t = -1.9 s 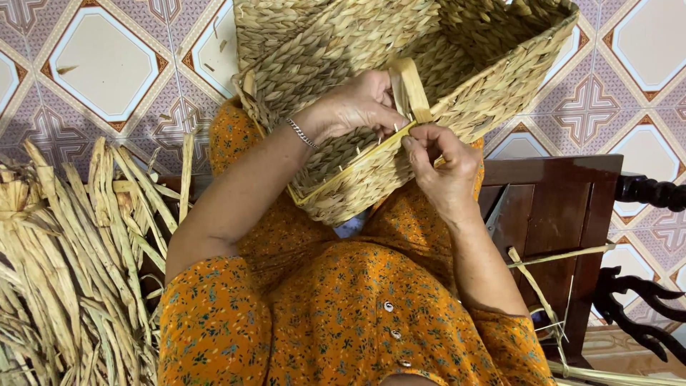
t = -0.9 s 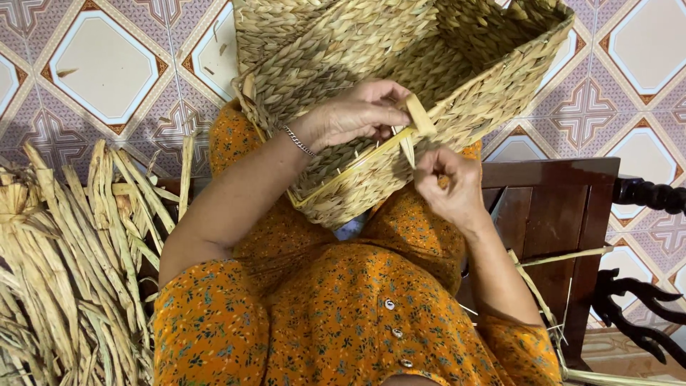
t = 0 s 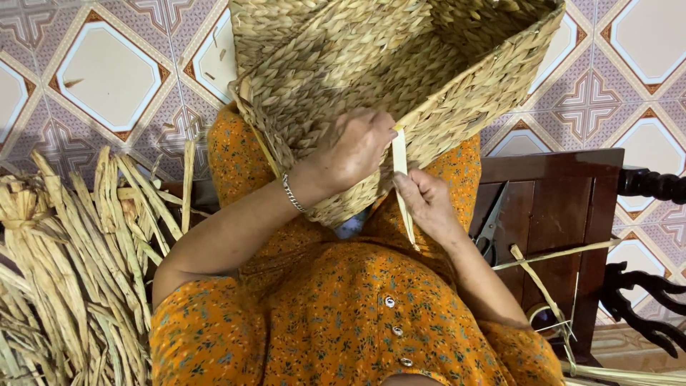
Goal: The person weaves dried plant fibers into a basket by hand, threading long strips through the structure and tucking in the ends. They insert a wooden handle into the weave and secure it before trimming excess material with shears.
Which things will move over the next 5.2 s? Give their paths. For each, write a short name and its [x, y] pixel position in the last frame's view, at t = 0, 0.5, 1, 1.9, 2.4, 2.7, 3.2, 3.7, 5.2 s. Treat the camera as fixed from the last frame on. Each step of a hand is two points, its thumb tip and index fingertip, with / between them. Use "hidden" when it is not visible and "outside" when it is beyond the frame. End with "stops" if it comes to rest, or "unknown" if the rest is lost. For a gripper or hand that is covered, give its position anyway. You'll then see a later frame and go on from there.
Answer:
flat dried fiber strip: [403, 187] [412, 192] [356, 88] [362, 88] [372, 92] [386, 92] [386, 97] [385, 100] [395, 177]
left hand: [392, 128]/[386, 132] [391, 132]/[383, 128] [382, 106]/[380, 124] [349, 90]/[343, 95] [380, 122]/[385, 98] [387, 130]/[388, 110] [385, 129]/[388, 108] [388, 132]/[390, 116] [383, 136]/[392, 116]
right hand: [398, 181]/[401, 197] [409, 190]/[416, 210] [409, 130]/[412, 104] [396, 154]/[389, 137] [399, 156]/[392, 138] [400, 159]/[392, 139] [393, 150]/[400, 140] [389, 146]/[401, 139] [411, 215]/[409, 214]

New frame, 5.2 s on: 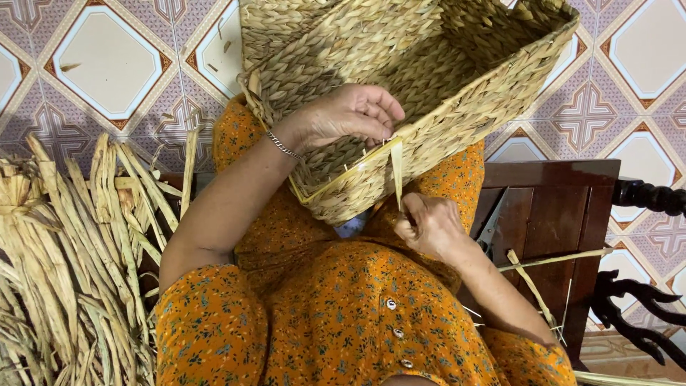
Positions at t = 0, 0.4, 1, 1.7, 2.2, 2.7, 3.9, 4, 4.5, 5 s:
flat dried fiber strip: [398, 177] [399, 178] [395, 188] [357, 91] [368, 106] [368, 105] [381, 117] [382, 117] [389, 120] [398, 126]
left hand: [389, 135]/[399, 115] [399, 142]/[402, 127] [390, 142]/[387, 132] [389, 120]/[381, 138] [360, 98]/[340, 56] [355, 102]/[349, 108] [382, 136]/[391, 117] [382, 139]/[390, 117] [380, 143]/[387, 123] [389, 132]/[397, 124]
right hand: [413, 215]/[410, 214] [405, 198]/[405, 195] [391, 183]/[401, 203] [414, 138]/[411, 130] [392, 153]/[392, 141] [393, 161]/[381, 147] [383, 155]/[390, 147] [381, 155]/[390, 147] [383, 154]/[395, 146] [386, 149]/[393, 155]

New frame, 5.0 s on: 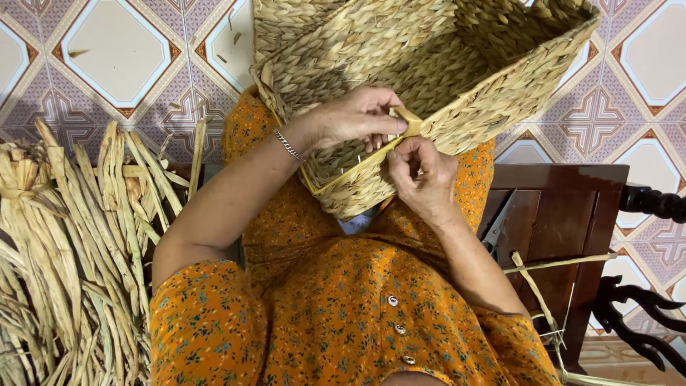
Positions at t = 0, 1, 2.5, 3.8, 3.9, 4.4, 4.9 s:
flat dried fiber strip: [407, 124] [397, 167] [370, 109] [382, 127] [383, 126] [384, 130] [388, 132]
left hand: [398, 130]/[406, 123] [386, 154]/[391, 129] [377, 102]/[372, 76] [371, 138]/[377, 117] [372, 139]/[378, 119] [374, 145]/[378, 136] [380, 148]/[383, 138]
right hand: [395, 148]/[401, 154] [397, 187]/[409, 206] [394, 162]/[388, 146] [388, 171]/[378, 153] [389, 172]/[379, 154] [388, 170]/[382, 154] [384, 160]/[393, 153]

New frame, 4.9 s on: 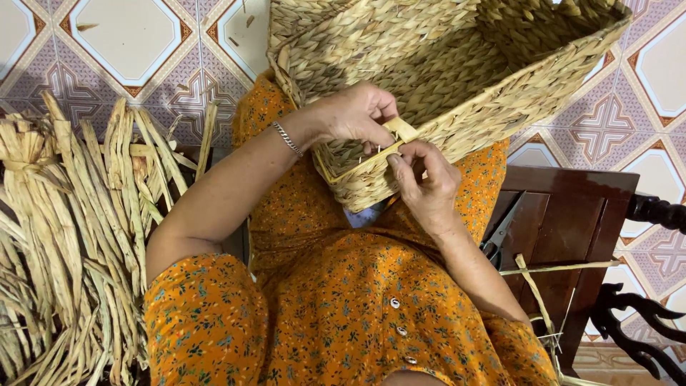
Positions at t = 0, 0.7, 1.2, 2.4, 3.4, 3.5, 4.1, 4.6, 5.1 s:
flat dried fiber strip: [400, 129] [399, 149] [394, 154] [406, 151] [386, 134] [388, 133] [391, 140] [391, 141] [390, 155]
left hand: [390, 144]/[394, 134] [392, 136]/[396, 127] [392, 152]/[406, 126] [400, 151]/[396, 149] [381, 132]/[387, 130] [383, 126]/[387, 131] [385, 145]/[388, 134] [378, 145]/[396, 131] [386, 152]/[386, 144]
right hand: [394, 157]/[404, 150] [399, 168]/[409, 169] [407, 155]/[401, 170] [415, 154]/[415, 165] [395, 158]/[392, 148] [394, 158]/[392, 149] [390, 158]/[398, 150] [391, 155]/[401, 152] [395, 168]/[401, 171]

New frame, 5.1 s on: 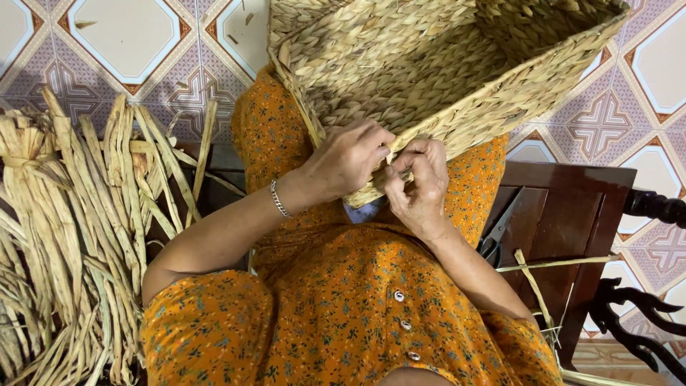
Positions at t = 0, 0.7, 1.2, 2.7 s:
rectangular woven basket: [435, 80] [433, 82] [435, 73] [444, 37]
left hand: [386, 152]/[387, 144] [394, 148]/[384, 147] [392, 141]/[380, 156] [466, 101]/[444, 111]
right hand: [396, 168]/[402, 171] [386, 167]/[389, 182] [449, 163]/[475, 150] [498, 124]/[518, 109]

